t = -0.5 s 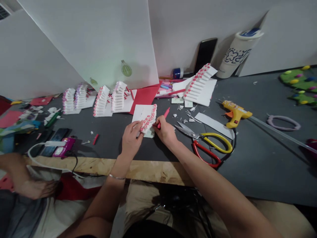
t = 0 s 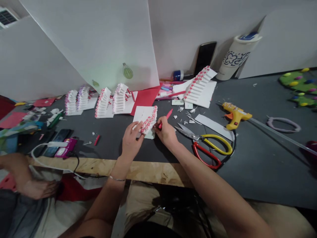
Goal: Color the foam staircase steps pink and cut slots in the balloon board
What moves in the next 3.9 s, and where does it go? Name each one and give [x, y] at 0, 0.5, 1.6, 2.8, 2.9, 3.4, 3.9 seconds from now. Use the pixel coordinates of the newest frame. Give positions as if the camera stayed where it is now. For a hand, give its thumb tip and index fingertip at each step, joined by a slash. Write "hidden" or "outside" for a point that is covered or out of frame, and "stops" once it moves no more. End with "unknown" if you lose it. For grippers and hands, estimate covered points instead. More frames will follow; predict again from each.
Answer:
pink marker pen: [165, 119] [173, 122] [208, 92] [185, 103] [180, 107] [169, 120] [151, 115]
left hand: [141, 133]/[143, 123] [163, 158]/[166, 156] [181, 133]/[182, 118] [184, 135]/[183, 121] [185, 136]/[179, 119] [171, 149]/[175, 146] [134, 123]/[132, 126]
right hand: [157, 129]/[158, 125] [171, 129]/[168, 126] [199, 116]/[198, 123] [187, 122]/[190, 131] [186, 122]/[189, 131] [190, 118]/[190, 116] [179, 116]/[178, 111]

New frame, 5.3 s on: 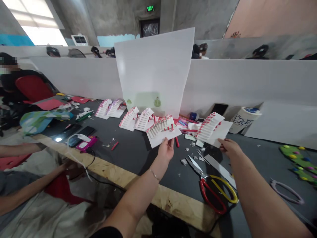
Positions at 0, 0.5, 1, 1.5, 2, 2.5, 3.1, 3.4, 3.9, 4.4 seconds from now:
foam staircase with pink flower pattern: [162, 130] [167, 130] [165, 128] [165, 126] stops
foam staircase with red dots: [213, 130] [214, 124] [183, 135] [183, 130] stops
yellow hot glue gun: [243, 166] [243, 166] [243, 166] [243, 166] [235, 154] [240, 162] [239, 163] [249, 161] [246, 159] hidden
left hand: [167, 138]/[167, 136] [181, 140]/[181, 142] [162, 143]/[165, 139] [166, 141]/[166, 139] [166, 140]/[167, 137] stops
right hand: [212, 135]/[217, 139] [218, 137]/[223, 140] [188, 143]/[190, 146] [187, 139]/[189, 139] [224, 152]/[232, 152] [237, 166]/[248, 166] [236, 169]/[238, 173] [249, 163]/[243, 168] [242, 167]/[241, 165] unknown

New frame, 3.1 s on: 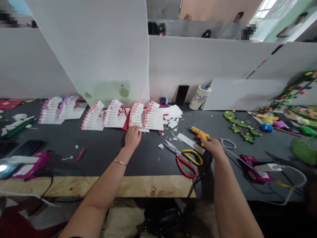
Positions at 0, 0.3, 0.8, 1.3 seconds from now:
right hand: [199, 140]/[201, 142] [207, 133]/[203, 138] [202, 137]/[202, 136] unknown

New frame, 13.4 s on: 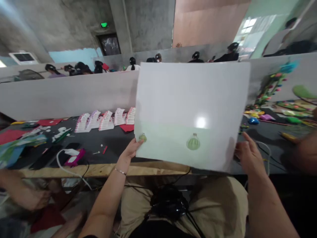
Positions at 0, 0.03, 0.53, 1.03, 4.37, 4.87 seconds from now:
white board with green balloon prints: [189, 114] [187, 110] [158, 61] [146, 67] [196, 139] [199, 139]
left hand: [144, 141]/[144, 139] [144, 139]/[143, 137] [145, 116]/[142, 114] [140, 115]/[138, 113] [152, 137]/[154, 140] unknown

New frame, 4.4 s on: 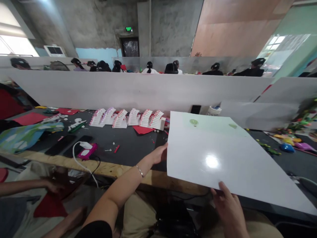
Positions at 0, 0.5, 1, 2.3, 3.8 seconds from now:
foam staircase with red dots: [157, 120] [157, 120] [158, 118] [167, 149] [172, 166]
white board with green balloon prints: [223, 155] [224, 156] [226, 157] [228, 146] [207, 141]

